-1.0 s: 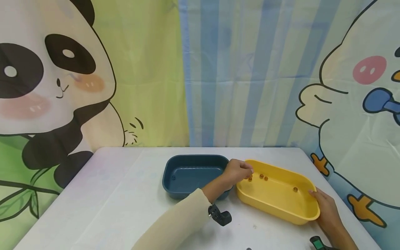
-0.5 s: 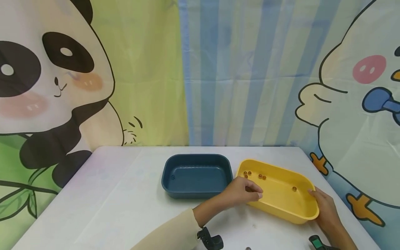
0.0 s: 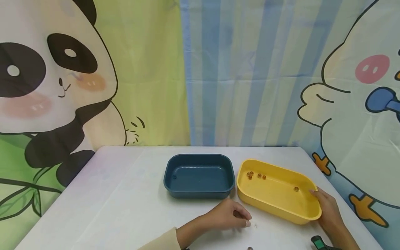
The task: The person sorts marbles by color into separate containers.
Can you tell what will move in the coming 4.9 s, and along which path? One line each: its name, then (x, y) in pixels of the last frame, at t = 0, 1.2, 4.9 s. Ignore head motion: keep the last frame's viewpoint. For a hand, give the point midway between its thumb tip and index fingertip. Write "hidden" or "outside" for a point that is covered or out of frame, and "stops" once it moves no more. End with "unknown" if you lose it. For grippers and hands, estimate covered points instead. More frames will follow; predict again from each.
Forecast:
left hand: (249, 225) outside (253, 170)

